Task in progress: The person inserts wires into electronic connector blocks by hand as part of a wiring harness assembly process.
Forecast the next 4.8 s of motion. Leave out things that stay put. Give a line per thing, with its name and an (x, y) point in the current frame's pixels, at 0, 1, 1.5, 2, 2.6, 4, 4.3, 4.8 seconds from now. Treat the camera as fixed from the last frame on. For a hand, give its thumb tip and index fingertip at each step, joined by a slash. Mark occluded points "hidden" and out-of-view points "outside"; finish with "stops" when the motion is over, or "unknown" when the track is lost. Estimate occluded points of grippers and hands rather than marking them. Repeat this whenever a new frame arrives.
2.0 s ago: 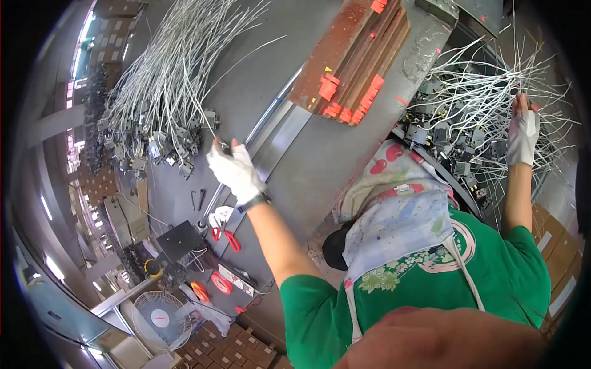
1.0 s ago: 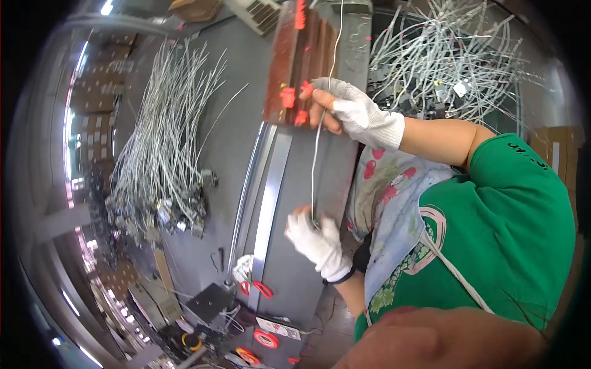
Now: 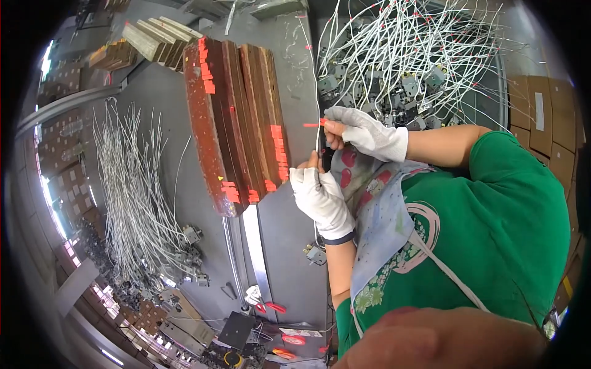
white wire with metal connector block: (319, 140) (316, 142) (309, 152) (319, 175) (365, 137) hidden hidden hidden
white wire with metal connector block: hidden hidden hidden hidden hidden (253, 249) (291, 183) (316, 157)
small red tape piece: (322, 122) (319, 124) (312, 136) hidden hidden hidden hidden hidden
small red tape piece: hidden hidden hidden hidden hidden (213, 261) (273, 154) (291, 145)
left hand: (319, 161)/(314, 154) (318, 161)/(312, 154) (312, 179)/(305, 173) (322, 201)/(315, 193) (355, 178)/(356, 164) (305, 276)/(295, 283) (314, 203)/(291, 193) (321, 165)/(313, 156)
right hand: (326, 123)/(329, 134) (321, 128)/(320, 130) (321, 134)/(313, 128) (325, 163)/(331, 145) (383, 107)/(381, 62) (230, 267)/(224, 255) (282, 152)/(274, 155) (293, 133)/(292, 145)

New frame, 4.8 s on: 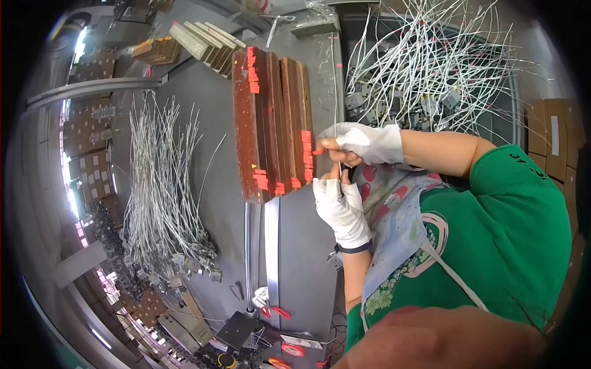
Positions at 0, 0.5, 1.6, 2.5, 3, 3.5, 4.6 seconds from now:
white wire with metal connector block: (339, 164) (346, 150) (377, 149) hidden hidden hidden hidden
bundle of red-tagged wires with connector blocks: (423, 76) (423, 76) (423, 76) (429, 96) (426, 81) stops
left hand: (343, 173)/(337, 163) (347, 170)/(343, 159) (375, 171)/(370, 158) (414, 149)/(404, 109) (398, 141)/(385, 111) (388, 175)/(383, 156) (176, 316)/(181, 314)
right hand: (320, 140)/(319, 152) (351, 137)/(351, 137) (373, 123)/(353, 71) (416, 66)/(431, 68) (475, 21)/(468, 10) (491, 54)/(489, 45) (121, 222)/(119, 212)

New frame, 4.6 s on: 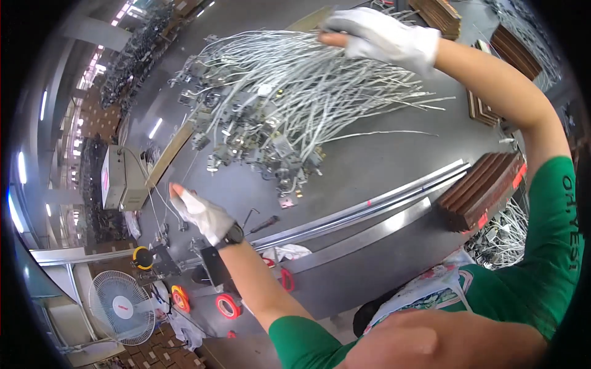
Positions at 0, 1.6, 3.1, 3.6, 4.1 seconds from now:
bundle of white wires with connector blocks: (286, 101) (311, 117) (399, 148) stops
left hand: (175, 185)/(175, 184) (260, 198)/(273, 192) (206, 84)/(206, 87) (173, 126)/(172, 129) (180, 86)/(176, 96)
right hand: (331, 44)/(329, 34) (308, 76)/(319, 74) (219, 57)/(225, 63) (227, 54)/(220, 47) (202, 51)/(207, 54)

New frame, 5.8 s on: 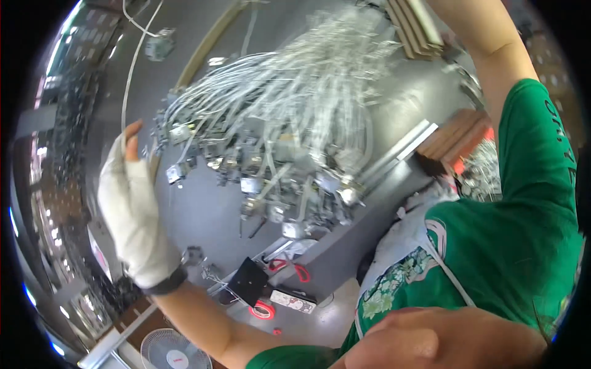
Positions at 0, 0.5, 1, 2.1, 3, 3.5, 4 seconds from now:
white wire with metal connector block: hidden hidden (543, 195) (464, 136) (456, 120) (469, 160) (452, 158)
white wire with metal connector block: (129, 78) (282, 132) hidden hidden hidden hidden hidden
stack of red-brown boards with tape pieces: (454, 140) (454, 140) (454, 140) (458, 126) (443, 116) (432, 103) (432, 103)
left hand: (131, 151)/(138, 130) (291, 110)/(264, 88) (470, 170)/(479, 158) (474, 129)/(464, 105) (425, 163)/(415, 147) (455, 191)/(451, 175) (417, 200)/(420, 191)

